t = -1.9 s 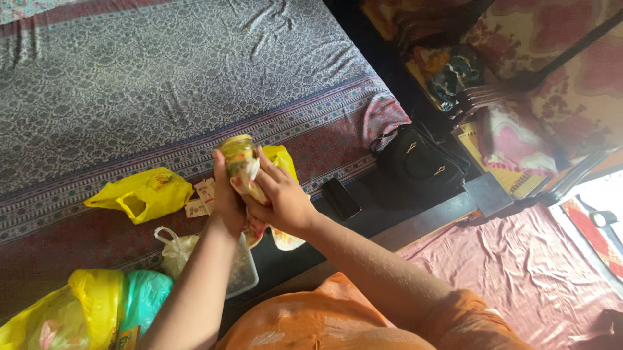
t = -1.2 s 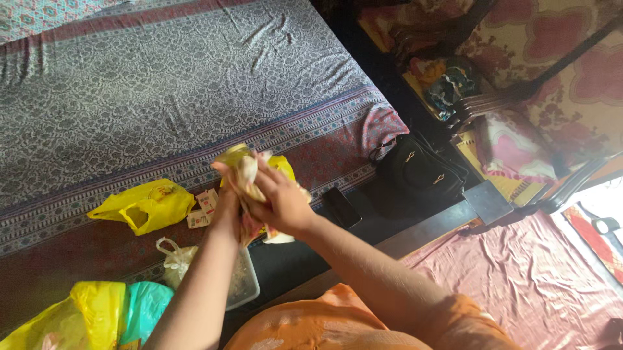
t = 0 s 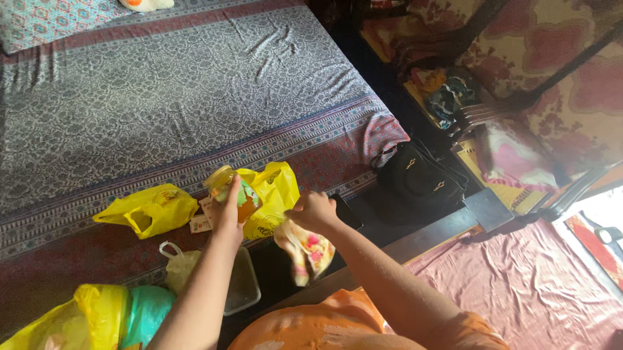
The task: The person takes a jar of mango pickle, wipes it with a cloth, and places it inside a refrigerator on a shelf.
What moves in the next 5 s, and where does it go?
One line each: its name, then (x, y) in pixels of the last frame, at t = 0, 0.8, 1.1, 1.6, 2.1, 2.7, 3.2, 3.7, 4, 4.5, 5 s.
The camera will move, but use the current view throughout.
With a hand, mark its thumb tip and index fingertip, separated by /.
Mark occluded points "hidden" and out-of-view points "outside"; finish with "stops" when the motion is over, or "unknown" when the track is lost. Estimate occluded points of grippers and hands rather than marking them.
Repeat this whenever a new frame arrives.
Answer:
glass mango jar with gold lid: (235, 194) (288, 171) (303, 172) (314, 179) (324, 210) (425, 283) (467, 301) (443, 257) (466, 276) (531, 336) outside
left hand: (236, 179)/(230, 181) (267, 154)/(289, 154) (288, 157)/(301, 155) (290, 170)/(306, 167) (303, 187)/(328, 190) (413, 254)/(426, 248) (455, 274)/(474, 280) (433, 229)/(448, 237) (461, 248)/(474, 263) (528, 303)/(542, 315) (614, 333)/outside
right hand: (288, 216)/(295, 215) (310, 158)/(293, 156) (324, 163)/(311, 164) (315, 188)/(309, 174) (352, 207)/(343, 183) (469, 294)/(452, 263) (535, 325)/(494, 278) (492, 273)/(469, 240) (517, 298)/(496, 265) outside/(566, 329) outside

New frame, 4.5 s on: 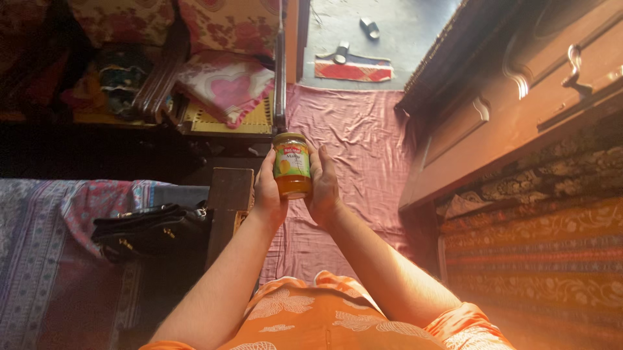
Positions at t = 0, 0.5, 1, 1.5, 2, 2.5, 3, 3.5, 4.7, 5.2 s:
glass mango jar with gold lid: (292, 166) (334, 117) (344, 65) (339, 29) (351, 11) (398, 4) (436, 19) (437, 27) (419, 10) outside
left hand: (269, 153)/(285, 146) (316, 104)/(329, 100) (329, 56)/(341, 55) (325, 22)/(337, 20) (338, 6)/(348, 5) outside (423, 8)/(437, 6) (423, 17)/(436, 15) (406, 2)/(418, 0) outside
right hand: (325, 147)/(297, 138) (364, 101)/(339, 95) (366, 47)/(347, 46) (357, 9)/(341, 11) outside outside (463, 3)/(442, 2) (460, 12)/(442, 10) outside outside

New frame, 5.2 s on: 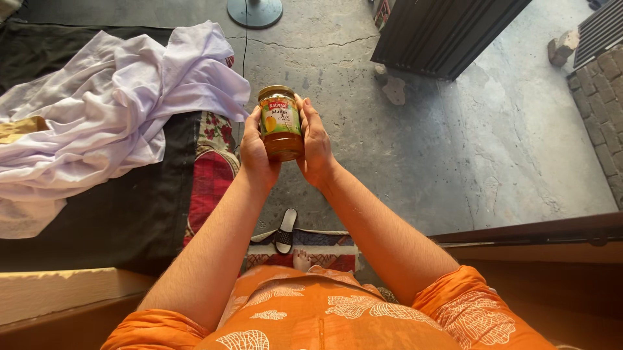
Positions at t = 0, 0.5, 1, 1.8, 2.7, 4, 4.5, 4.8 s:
glass mango jar with gold lid: (280, 123) (256, 91) (202, 50) (148, 13) outside outside outside outside
left hand: (255, 109)/(280, 102) (232, 77)/(256, 72) (179, 34)/(203, 33) outside outside outside outside (6, 1)/outside
right hand: (309, 99)/(283, 92) (280, 66)/(255, 62) (221, 25)/(202, 21) outside outside outside outside outside

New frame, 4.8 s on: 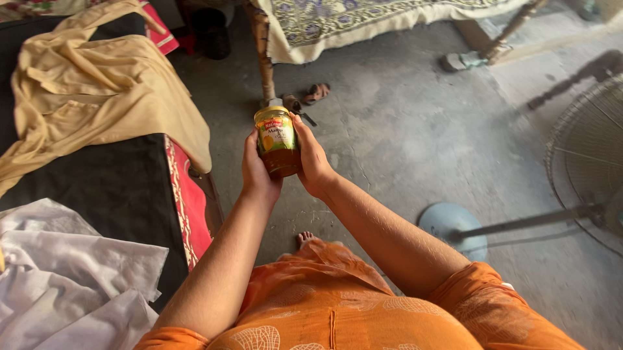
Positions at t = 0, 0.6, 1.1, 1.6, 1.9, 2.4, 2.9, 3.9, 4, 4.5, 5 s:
glass mango jar with gold lid: (277, 142) (242, 78) (222, 56) (193, 35) (174, 23) (152, 8) outside outside outside outside outside
left hand: (251, 130)/(272, 122) (218, 70)/(234, 63) (199, 50)/(210, 48) (170, 25)/(180, 21) (152, 17)/(164, 15) (130, 1)/(139, 0) outside outside outside outside outside
right hand: (299, 120)/(282, 118) (257, 50)/(241, 54) (233, 29)/(219, 36) (200, 6)/(188, 16) outside/(170, 5) outside outside outside outside outside outside

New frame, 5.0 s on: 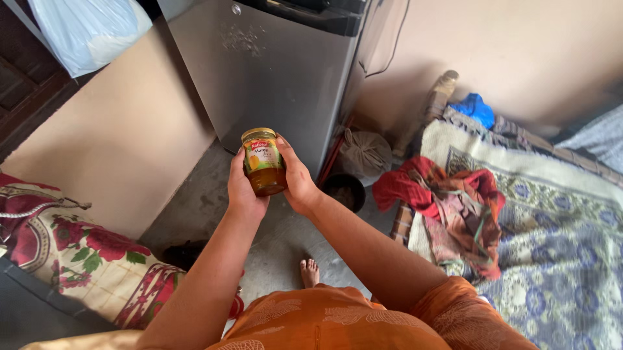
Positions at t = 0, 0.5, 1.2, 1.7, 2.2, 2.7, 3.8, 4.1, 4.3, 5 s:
glass mango jar with gold lid: (264, 161) (265, 127) (230, 88) (185, 55) (148, 30) outside outside outside outside outside
left hand: (239, 150)/(254, 145) (240, 118)/(254, 113) (205, 81)/(218, 78) (161, 45)/(179, 47) (129, 16)/(140, 22) outside outside outside outside outside
right hand: (282, 140)/(266, 136) (279, 100)/(261, 105) (240, 57)/(225, 69) (191, 25)/(179, 35) (152, 3)/(143, 16) outside outside outside outside outside

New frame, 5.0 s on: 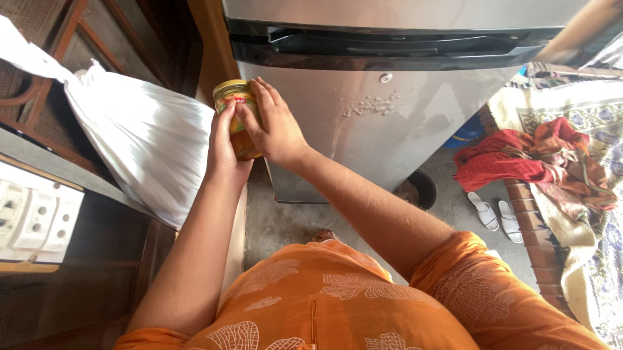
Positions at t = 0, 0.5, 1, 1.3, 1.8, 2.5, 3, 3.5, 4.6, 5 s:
glass mango jar with gold lid: (240, 121) (247, 130) (247, 133) (247, 132) (245, 130) (248, 133) (243, 134) (246, 134) (253, 112) (263, 110)
left hand: (225, 106)/(239, 97) (236, 112)/(246, 104) (236, 117)/(244, 108) (236, 116)/(241, 108) (233, 112)/(239, 105) (236, 117)/(242, 109) (232, 117)/(237, 110) (234, 117)/(239, 107) (248, 93)/(238, 80) (267, 100)/(234, 57)
right hand: (240, 110)/(257, 80) (252, 110)/(272, 52) (261, 97)/(281, 40) (268, 99)/(283, 37) (269, 99)/(286, 31) (274, 94)/(290, 28) (294, 51)/(300, 40) (298, 55)/(302, 37) (306, 57)/(306, 50) (303, 75)/(310, 54)

